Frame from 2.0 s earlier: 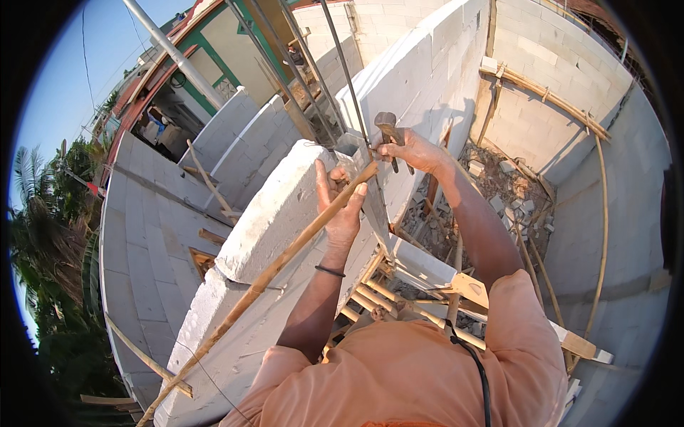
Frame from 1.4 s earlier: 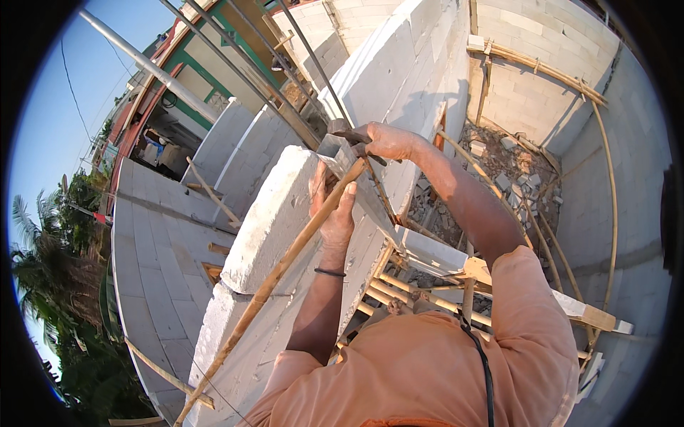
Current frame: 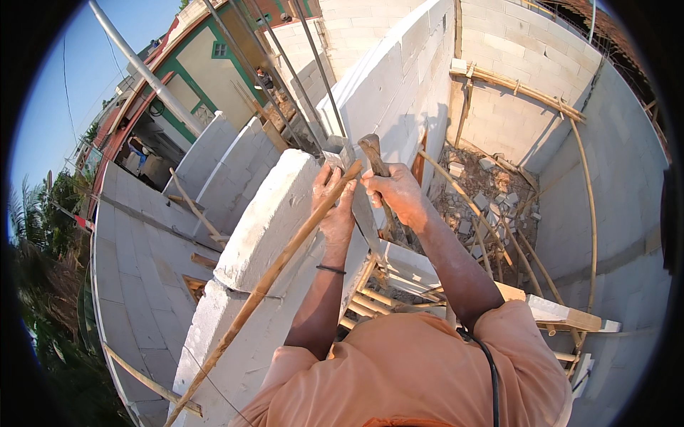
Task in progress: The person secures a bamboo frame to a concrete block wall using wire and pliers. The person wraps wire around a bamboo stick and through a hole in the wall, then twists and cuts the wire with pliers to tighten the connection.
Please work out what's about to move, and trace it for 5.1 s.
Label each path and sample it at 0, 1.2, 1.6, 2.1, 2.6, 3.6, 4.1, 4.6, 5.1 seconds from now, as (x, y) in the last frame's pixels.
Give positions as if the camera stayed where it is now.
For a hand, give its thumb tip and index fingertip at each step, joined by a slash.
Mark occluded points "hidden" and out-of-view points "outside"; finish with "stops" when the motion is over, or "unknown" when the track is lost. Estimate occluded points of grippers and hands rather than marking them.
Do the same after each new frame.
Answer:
metal pincer pliers: (376, 163) (373, 161) (379, 173) (376, 175) (380, 173) (395, 181) (362, 178) (362, 177) (372, 178)
left hand: (350, 184)/(336, 169) (353, 175)/(330, 159) (352, 173)/(333, 163) (351, 172)/(334, 164) (350, 173)/(333, 164) (350, 179)/(340, 163) (324, 171)/(319, 158) (321, 171)/(317, 164) (339, 178)/(330, 164)
right hand: (367, 180)/(365, 182) (358, 175)/(358, 182) (364, 184)/(363, 190) (362, 182)/(362, 179) (363, 177)/(369, 167) (371, 187)/(376, 186) (357, 180)/(360, 175) (358, 181)/(362, 175) (352, 175)/(356, 182)

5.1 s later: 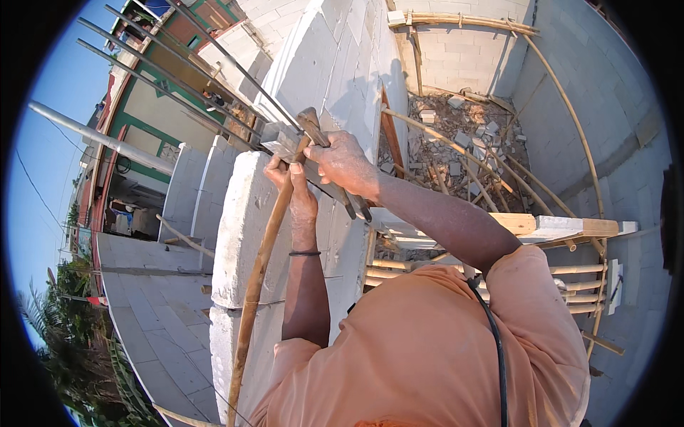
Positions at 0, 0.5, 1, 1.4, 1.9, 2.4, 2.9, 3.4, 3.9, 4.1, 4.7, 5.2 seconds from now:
metal pincer pliers: (326, 152) (401, 219) (356, 154) (345, 154) (343, 148) (342, 165) (337, 163) (344, 180) (339, 153) (337, 148) (343, 174) (339, 157)
left hand: (292, 164)/(282, 153) (301, 163)/(287, 151) (303, 162)/(288, 151) (305, 160)/(289, 151) (305, 160)/(288, 151) (303, 160)/(286, 150) stops
right hand: (304, 156)/(312, 162) (391, 206)/(387, 204) (375, 170)/(381, 170) (379, 158)/(377, 153) (372, 152)/(381, 147) (352, 196)/(356, 178) (348, 176)/(366, 179) (337, 172)/(339, 190) (355, 174)/(351, 146) (363, 155)/(362, 133) (339, 161)/(346, 194) (357, 181)/(356, 155)

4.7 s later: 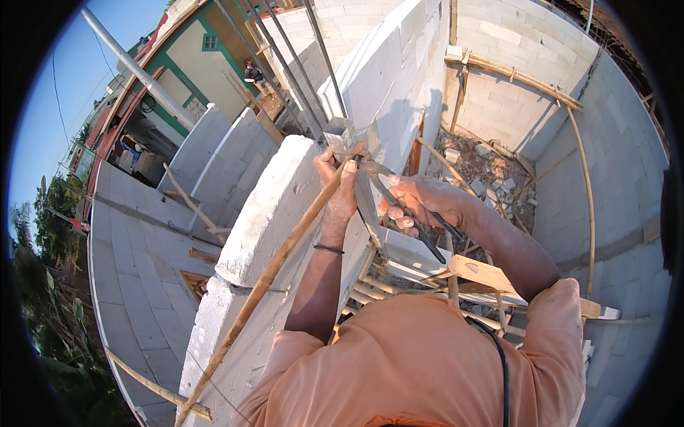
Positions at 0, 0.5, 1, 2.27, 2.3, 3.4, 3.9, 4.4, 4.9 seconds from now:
metal pincer pliers: (391, 190) (388, 172) (387, 169) (459, 276) (462, 280) (491, 269) (419, 243) (372, 264) (325, 287)
thin tie wire piece: (215, 386) (215, 386) (215, 386) hidden hidden (334, 250) (281, 329) (266, 367) (259, 381)
left hand: (351, 163)/(336, 149) (353, 163)/(337, 148) (355, 164)/(338, 150) (390, 256)/(387, 241) (396, 269)/(398, 252) (418, 244)/(422, 234) (371, 278)/(371, 263) (314, 332)/(322, 317) (279, 378)/(280, 357)
right hand: (393, 177)/(386, 209) (399, 200)/(404, 175) (395, 190)/(404, 181) (453, 275)/(450, 282) (455, 278)/(452, 285) (478, 268)/(478, 269) (407, 257)/(405, 256) (365, 277)/(364, 273) (329, 306)/(328, 302)

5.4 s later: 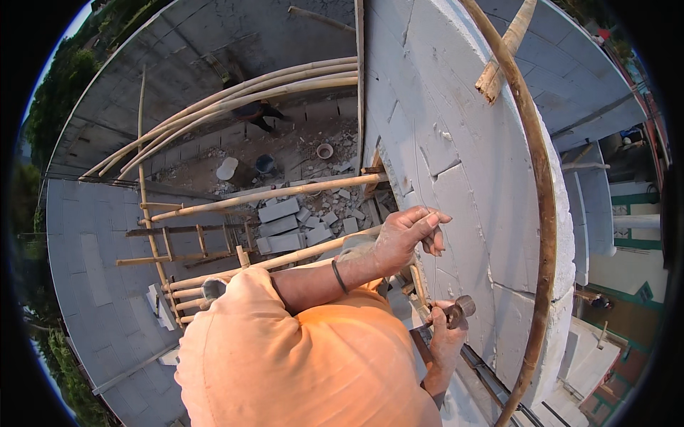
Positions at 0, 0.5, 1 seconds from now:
metal pincer pliers: (447, 318) (442, 304) (470, 341)
thin tie wire piece: (417, 160) (374, 121) (454, 14)
left hand: (435, 216)/(446, 222) (362, 159)/(375, 160) (439, 41)/(436, 46)
right hand: (437, 310)/(437, 307) (428, 301)/(428, 300) (480, 316)/(487, 309)

